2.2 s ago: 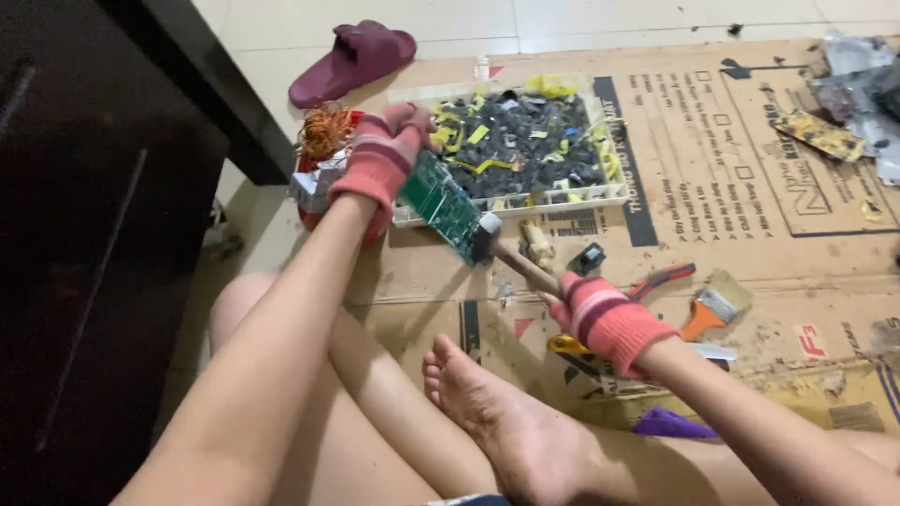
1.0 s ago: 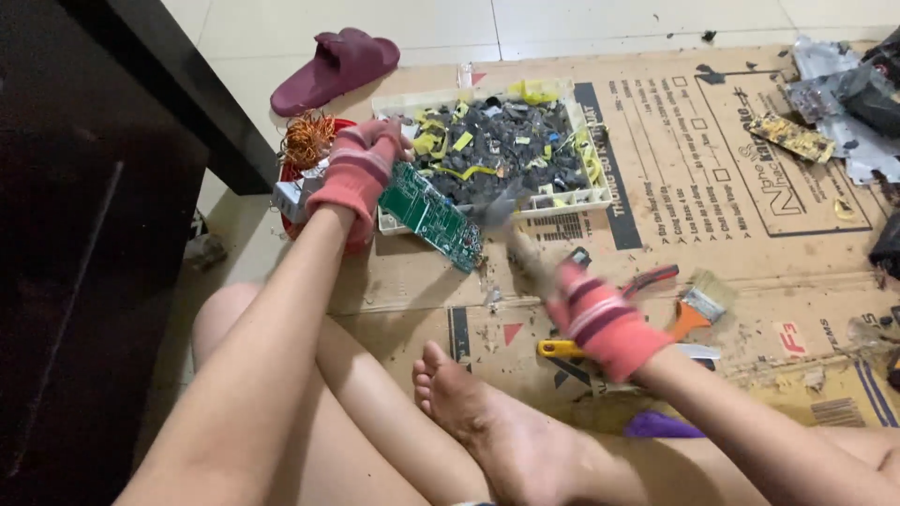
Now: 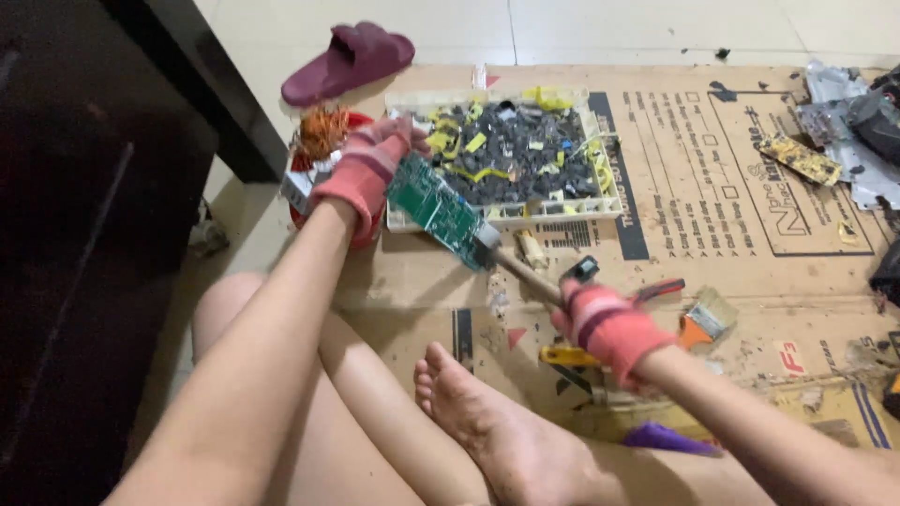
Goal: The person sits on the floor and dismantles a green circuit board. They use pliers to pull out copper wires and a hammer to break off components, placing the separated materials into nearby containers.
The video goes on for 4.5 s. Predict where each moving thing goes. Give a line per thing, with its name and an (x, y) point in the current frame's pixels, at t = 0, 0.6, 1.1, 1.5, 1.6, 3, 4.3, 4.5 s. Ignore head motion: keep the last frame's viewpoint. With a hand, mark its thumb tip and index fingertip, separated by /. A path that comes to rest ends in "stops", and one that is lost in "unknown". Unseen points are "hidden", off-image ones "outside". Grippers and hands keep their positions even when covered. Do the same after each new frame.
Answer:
green circuit board: (439, 209) (438, 210) (492, 250) (503, 290) (500, 294) (477, 312) (483, 313) (469, 294)
wooden-handled hammer: (539, 282) (583, 263) (791, 364) (775, 339) stops
small copper wire coil: hidden hidden hidden (632, 312) (630, 316) (606, 338) (584, 384) (577, 385)
left hand: (406, 119)/(424, 137) (404, 125)/(414, 136) (363, 176)/(396, 182) (356, 203)/(400, 214) (352, 207)/(397, 213) (310, 220)/(357, 221) (503, 271)/(523, 284) (525, 277)/(514, 261)
right hand: (553, 318)/(565, 312) (587, 301)/(594, 292) (667, 278)/(657, 272) (627, 321)/(612, 336) (629, 330)/(613, 349) (621, 351)/(593, 363) (594, 383)/(600, 417) (591, 378)/(592, 410)

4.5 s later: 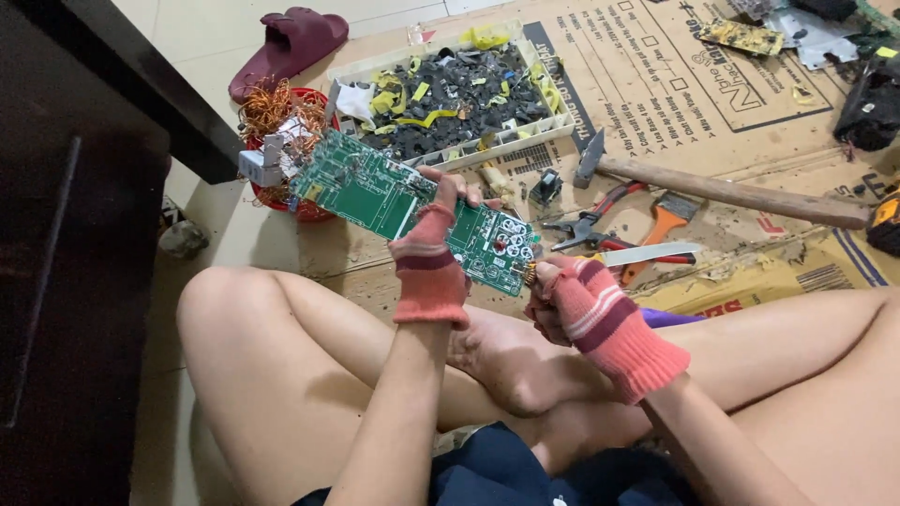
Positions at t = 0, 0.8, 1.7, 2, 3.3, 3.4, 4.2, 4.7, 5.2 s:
green circuit board: (408, 211) (395, 209) (384, 238) (396, 241) (496, 202) (473, 204) (382, 222) (327, 217) (290, 244)
red and black pliers: (593, 228) (593, 228) (593, 228) (593, 228) (593, 228) (593, 228) (689, 161) (614, 310) (601, 393)
small copper wire coil: (529, 273) (535, 241) (501, 252) (503, 224) (536, 339) (530, 330) (496, 272) (462, 267) (452, 284)
left hand: (451, 180)/(441, 171) (435, 179)/(422, 183) (403, 196)/(394, 198) (357, 209)/(394, 212) (548, 205)/(541, 189) (518, 190)/(518, 185) (383, 184)/(394, 186) (328, 181)/(342, 183) (290, 196)/(323, 205)
right hand: (540, 263)/(545, 290) (527, 254)/(534, 285) (522, 265)/(515, 285) (535, 255)/(512, 263) (650, 202)/(613, 223) (621, 243)/(633, 219) (650, 184)/(647, 174) (576, 278)/(572, 259) (547, 298)/(558, 280)

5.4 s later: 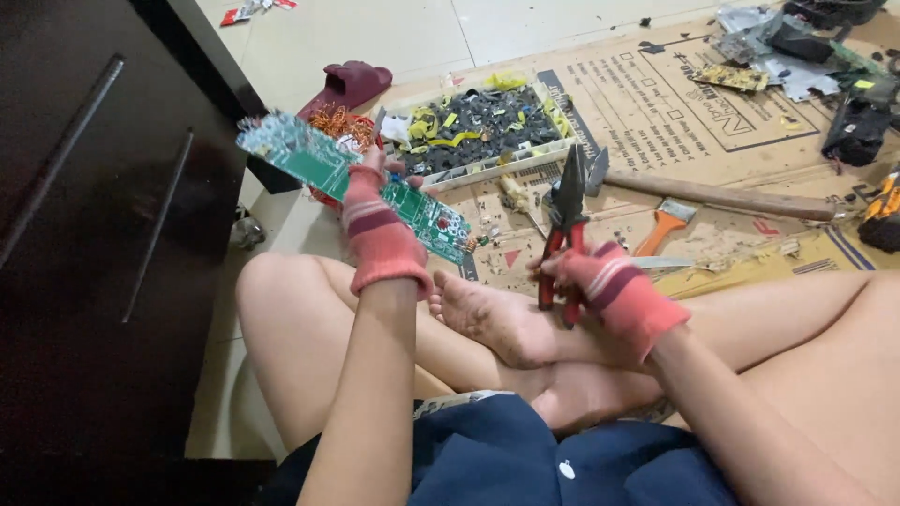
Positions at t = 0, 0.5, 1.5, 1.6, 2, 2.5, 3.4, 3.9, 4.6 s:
green circuit board: (354, 183) (313, 176) (373, 177) (371, 178) (417, 244) (390, 185) (475, 259) (438, 198) (429, 247)
red and black pliers: (568, 225) (533, 278) (523, 280) (523, 280) (525, 300) (551, 270) (559, 298) (587, 290) (662, 240)
small copper wire coil: (477, 242) (446, 221) (481, 230) (480, 230) (462, 309) (501, 222) (502, 313) hidden hidden
left hand: (365, 152)/(386, 162) (322, 142)/(355, 151) (418, 143)/(422, 146) (404, 147)/(417, 169) (418, 206)/(427, 208) (412, 154)/(431, 157) (448, 207)/(460, 211) (429, 163)/(452, 161) (406, 218)/(430, 223)
right hand: (539, 266)/(548, 262) (554, 319)/(557, 317) (537, 323)/(543, 319) (538, 324)/(543, 313) (556, 315)/(572, 302) (565, 319)/(566, 317) (579, 305)/(583, 294) (611, 349)/(579, 344) (667, 249)/(618, 229)

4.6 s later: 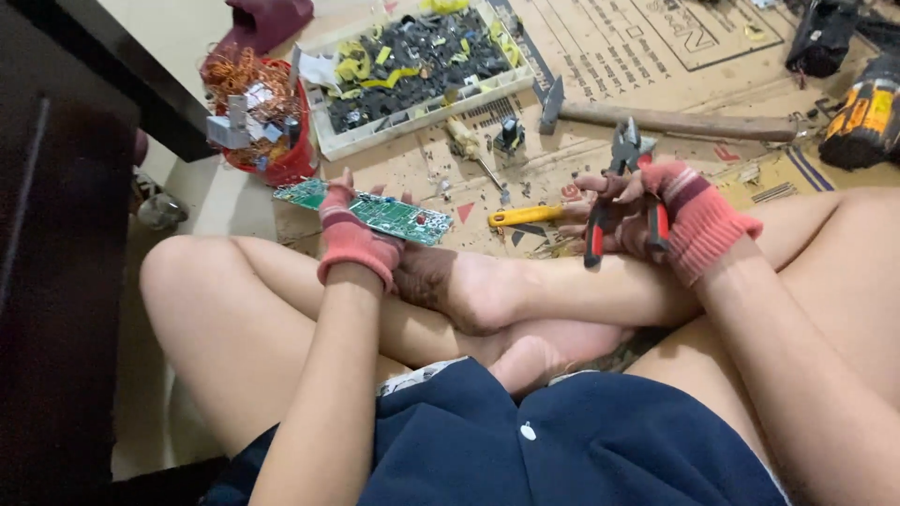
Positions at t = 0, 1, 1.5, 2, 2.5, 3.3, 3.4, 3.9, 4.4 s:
green circuit board: (368, 211) (394, 189) (378, 196) (355, 231) (411, 215) stops
red and black pliers: (626, 180) (692, 139) (672, 176) stops
left hand: (339, 178)/(370, 181) (372, 176)/(380, 198) (358, 159)/(361, 176) (351, 171)/(351, 179) (420, 183)/(413, 182) (441, 193)/(414, 185) (372, 215)/(345, 188) (505, 213)/(500, 216) (297, 210)/(271, 184)
right hand: (631, 190)/(578, 171) (680, 149)/(721, 137) (534, 246)/(551, 227) (502, 261)/(489, 246) (570, 209)/(566, 213) (564, 173)/(551, 163) (571, 172)/(560, 159) (568, 158)/(557, 143) (606, 169)/(613, 190)

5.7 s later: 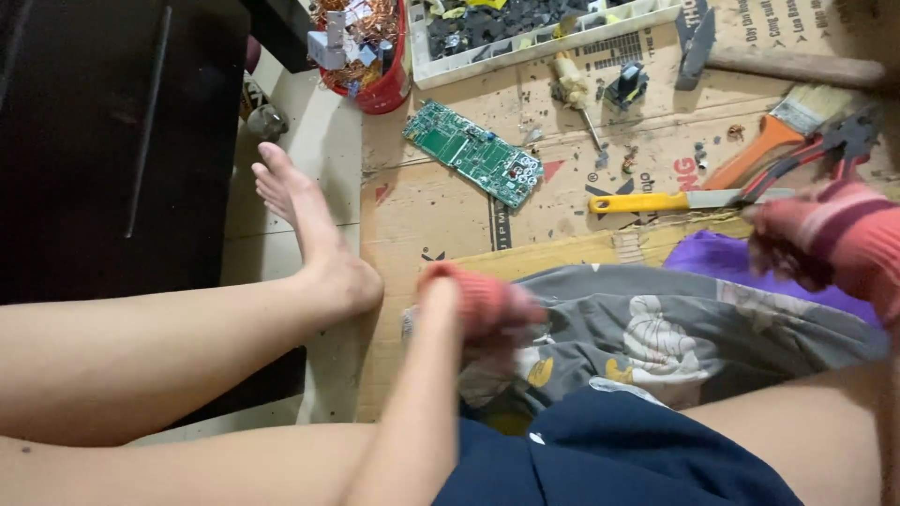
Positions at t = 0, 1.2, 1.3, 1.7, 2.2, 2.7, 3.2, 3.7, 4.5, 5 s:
small copper wire coil: hidden hidden hidden hidden hidden (651, 178) (644, 187) (633, 187) (648, 179) (679, 173)
left hand: (518, 317)/(500, 326) (575, 287)/(564, 309) (573, 239)/(557, 250) (597, 201)/(585, 194) (620, 171)/(610, 164) (646, 166)/(636, 160) (650, 200)/(638, 184) (616, 180)/(610, 184) (660, 199)/(643, 185) (669, 181)/(666, 168)
right hand: (749, 217)/(746, 250) (588, 274)/(590, 277) (611, 227)/(610, 221) (628, 180)/(639, 151) (621, 181)/(628, 156) (659, 184)/(660, 162) (695, 180)/(677, 182) (644, 198)/(644, 187) (673, 180)/(657, 172) (680, 160)/(688, 152)

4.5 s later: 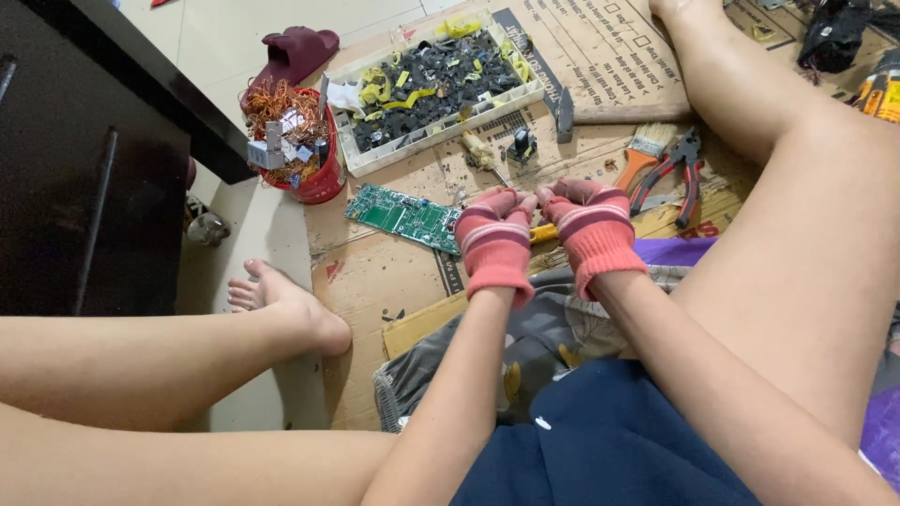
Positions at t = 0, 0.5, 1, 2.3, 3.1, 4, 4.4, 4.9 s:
small copper wire coil: (537, 198) (552, 186) (545, 190) (550, 184) (539, 177) (535, 200) (534, 195) (529, 194)
left hand: (549, 209)/(537, 204) (547, 192)/(544, 185) (534, 200)/(531, 192) (543, 181)/(539, 182) (528, 162)/(528, 176) (530, 182)/(521, 185) (529, 176)/(520, 181) (529, 196)/(527, 189)
right hand: (552, 193)/(545, 193) (548, 175)/(555, 171) (541, 189)/(548, 185) (548, 176)/(552, 172) (548, 170)/(545, 154) (537, 209)/(538, 200) (535, 207)/(532, 198) (534, 198)/(531, 195)

